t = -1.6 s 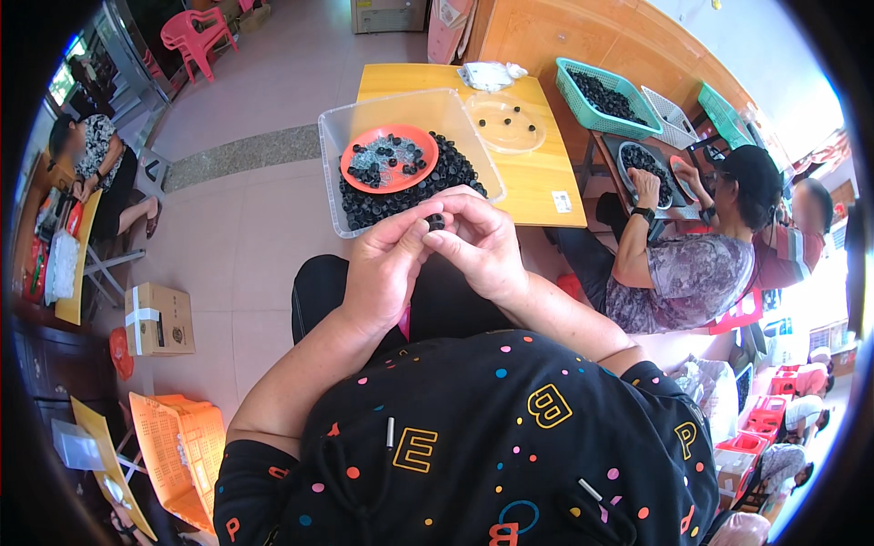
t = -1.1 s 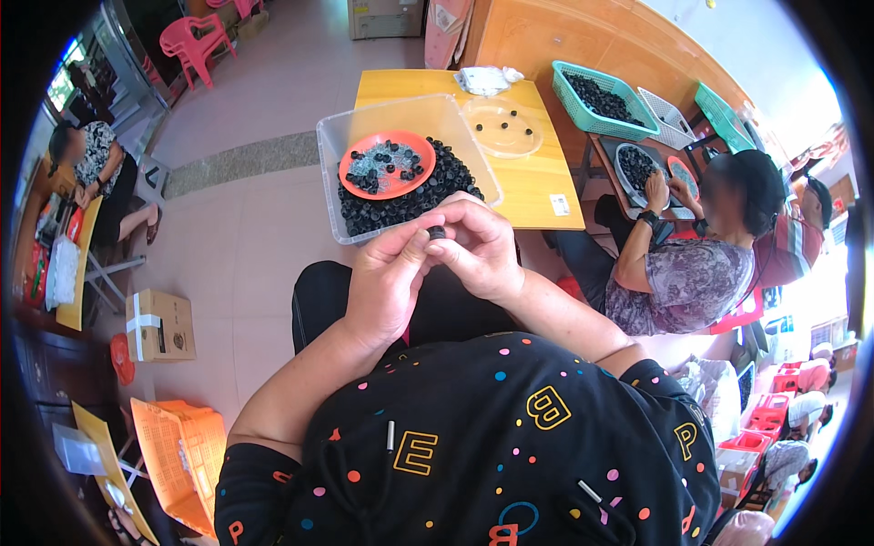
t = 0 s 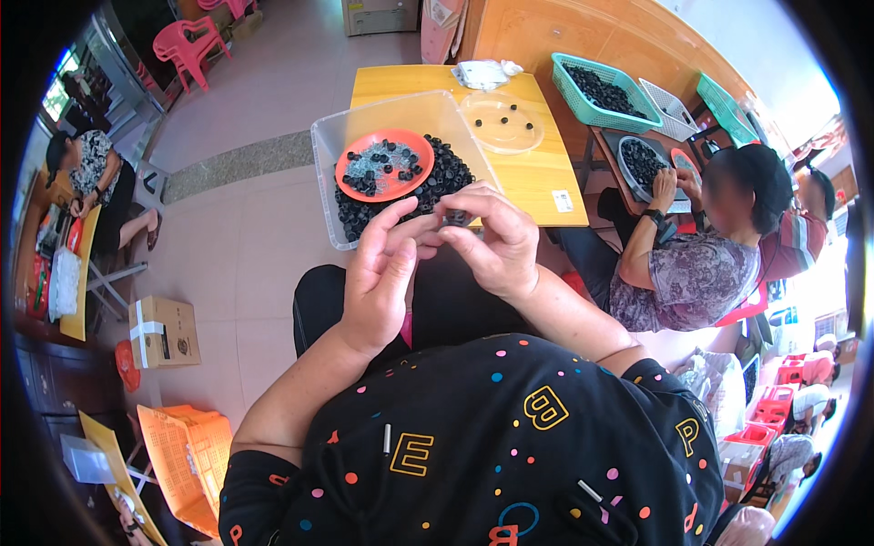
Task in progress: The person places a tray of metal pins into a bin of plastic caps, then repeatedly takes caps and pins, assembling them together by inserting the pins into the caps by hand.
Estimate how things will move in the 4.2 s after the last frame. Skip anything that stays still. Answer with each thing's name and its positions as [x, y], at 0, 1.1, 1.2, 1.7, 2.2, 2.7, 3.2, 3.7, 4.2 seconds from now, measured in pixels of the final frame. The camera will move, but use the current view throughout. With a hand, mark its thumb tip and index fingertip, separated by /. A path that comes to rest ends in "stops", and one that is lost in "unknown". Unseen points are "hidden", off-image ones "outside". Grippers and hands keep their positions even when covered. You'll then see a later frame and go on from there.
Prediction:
black plastic cap assembly: [456, 217] [449, 232] [443, 237] [431, 239] [421, 232] [430, 228] [448, 195] [478, 136] [495, 102]
left hand: [414, 238]/[419, 199] [426, 238]/[434, 207] [422, 233]/[436, 204] [404, 233]/[423, 202] [396, 224]/[415, 231] [391, 221]/[418, 237] [392, 219]/[413, 224] [382, 184]/[387, 183] [395, 143]/[394, 138]
right hand: [441, 232]/[449, 204] [445, 249]/[450, 215] [440, 254]/[442, 217] [423, 259]/[423, 221] [440, 234]/[431, 220] [438, 231]/[424, 220] [459, 188]/[451, 182] [510, 131]/[512, 130] [425, 126]/[420, 126]

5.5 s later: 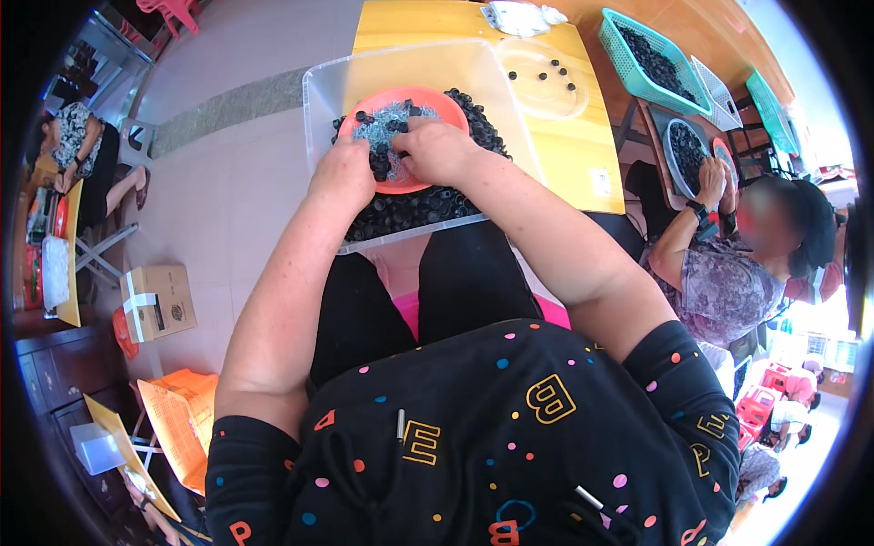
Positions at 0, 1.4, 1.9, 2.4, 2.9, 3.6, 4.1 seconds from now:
black plastic cap: hidden hidden hidden hidden hidden [370, 174] [363, 190]
left hand: [361, 163]/[363, 156] [373, 226]/[365, 214] [368, 220]/[360, 217] [357, 163]/[353, 157] [375, 164]/[360, 158] [376, 152]/[378, 155] [376, 155]/[382, 158]
right hand: [414, 156]/[406, 147] [413, 187]/[409, 184] [396, 172]/[393, 169] [400, 161]/[402, 157] [410, 151]/[405, 151] [418, 157]/[423, 154] [415, 148]/[417, 146]

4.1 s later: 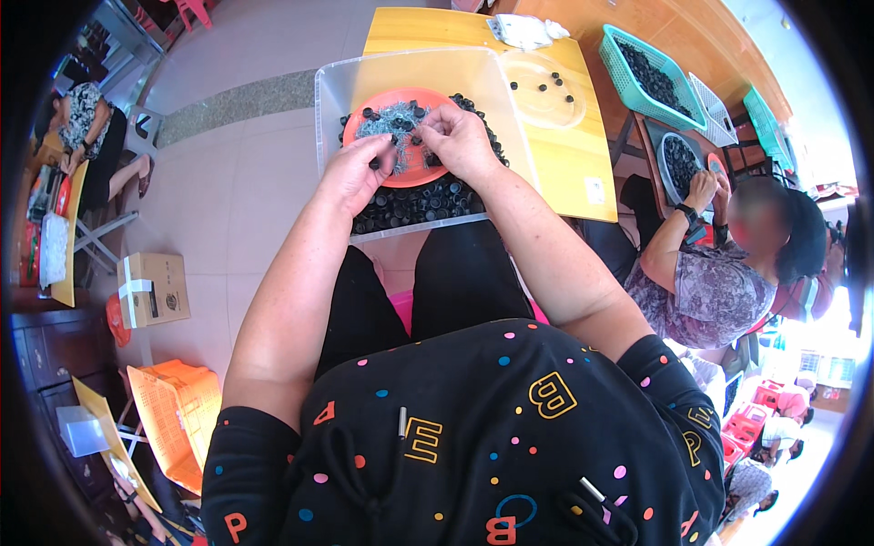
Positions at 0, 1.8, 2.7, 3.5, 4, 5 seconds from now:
black plastic cap: [393, 139] [433, 421] [435, 430] [440, 408] [442, 395] [461, 419]
black plastic cap: [374, 164] [417, 441] [424, 447] [432, 420] [424, 413] hidden
small metal pin: [418, 128] [451, 431] hidden [479, 408] [465, 397] hidden
left hand: [388, 132]/[393, 136] [420, 420]/[432, 407] [425, 429]/[449, 412] [431, 407]/[457, 390] [430, 398]/[442, 375] [443, 417]/[463, 393]
right hand: [424, 130]/[425, 129] [473, 428]/[472, 426] [459, 435]/[450, 433] [486, 410]/[491, 403] [478, 402]/[491, 394] [466, 427]/[491, 421]

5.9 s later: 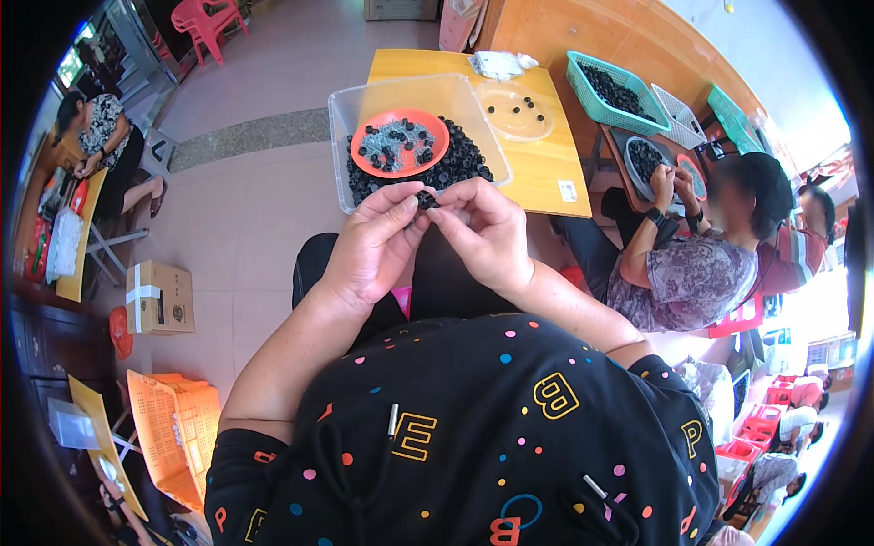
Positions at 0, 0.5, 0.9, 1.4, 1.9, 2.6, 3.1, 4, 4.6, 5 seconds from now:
black plastic cap: [425, 201] [429, 197] [434, 198] [441, 202] [448, 203] [441, 201] [468, 163] [491, 89] stops
left hand: [409, 197]/[420, 181] [411, 193]/[423, 177] [423, 191]/[434, 174] [432, 192]/[448, 175] [446, 191]/[462, 169] [458, 192]/[457, 161] [440, 172]/[447, 158] [418, 138]/[421, 137] [396, 139]/[395, 137] [380, 131]/[389, 134]
right hand: [439, 211]/[444, 197] [439, 205]/[443, 201] [441, 202]/[439, 174] [447, 207]/[449, 172] [456, 201]/[457, 179] [465, 188]/[459, 182] [500, 136]/[496, 134] [458, 127]/[454, 127] [426, 115]/[423, 116] [416, 124]/[413, 122]

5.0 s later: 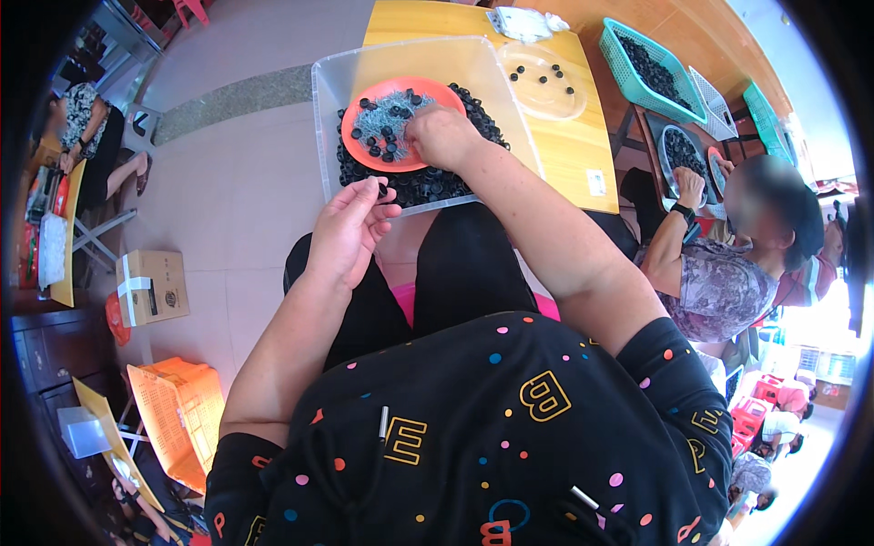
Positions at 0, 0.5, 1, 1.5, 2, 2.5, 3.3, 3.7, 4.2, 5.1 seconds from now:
black plastic cap: [382, 190] [377, 192] [367, 201] [358, 203] [399, 179] [408, 188] [406, 214] [395, 221] [395, 221] [386, 217]
left hand: [374, 180]/[387, 179] [366, 180]/[383, 182] [357, 188]/[378, 189] [350, 189]/[371, 193] [382, 177]/[394, 175] [398, 190]/[399, 180] [397, 215]/[405, 199] [387, 221]/[394, 207] [387, 222]/[390, 206] [373, 209]/[391, 197]
right hand: [426, 138]/[421, 134] [425, 131]/[423, 128] [437, 184]/[431, 186] [420, 188]/[415, 183] [417, 176]/[417, 179] [427, 186]/[432, 178] [414, 198]/[421, 193] [404, 212]/[409, 213] [436, 177]/[438, 177] [443, 192]/[439, 187]

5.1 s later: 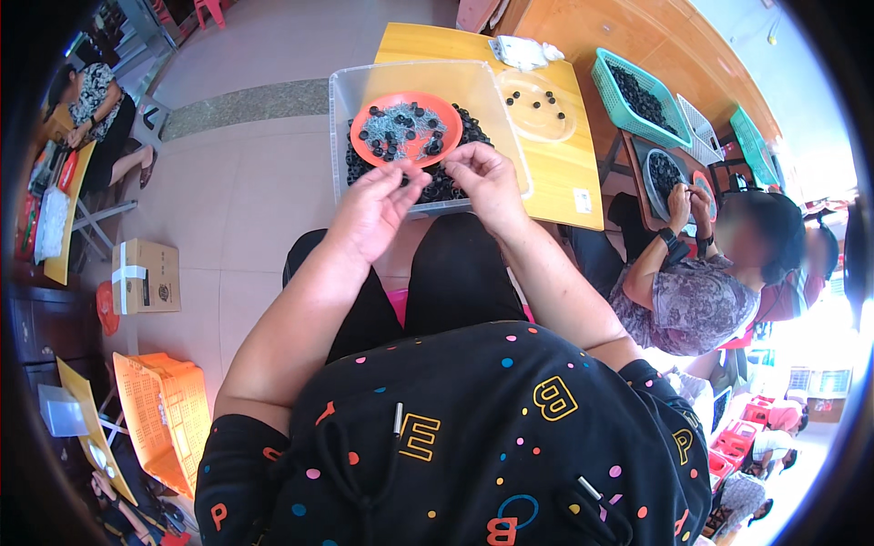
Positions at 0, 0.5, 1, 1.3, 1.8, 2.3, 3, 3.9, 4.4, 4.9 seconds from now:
black plastic cap: [406, 176] [351, 168] [346, 160] [344, 164] [366, 173] [395, 186] [402, 177] [417, 176] [426, 173] [426, 168]
left hand: [396, 167]/[411, 161] [343, 161]/[351, 154] [338, 157]/[345, 149] [337, 162]/[345, 152] [392, 167]/[395, 160] [393, 162]/[409, 160] [396, 170]/[410, 146] [404, 165]/[424, 156] [410, 164]/[431, 156] [412, 162]/[429, 148]
right hand: [454, 160]/[451, 155] [431, 167]/[428, 166] [407, 174]/[403, 170] [407, 175]/[403, 171] [405, 173]/[408, 165] [418, 175]/[417, 161] [429, 189]/[429, 171] [427, 189]/[437, 168] [427, 188]/[437, 146] [433, 183]/[447, 166]

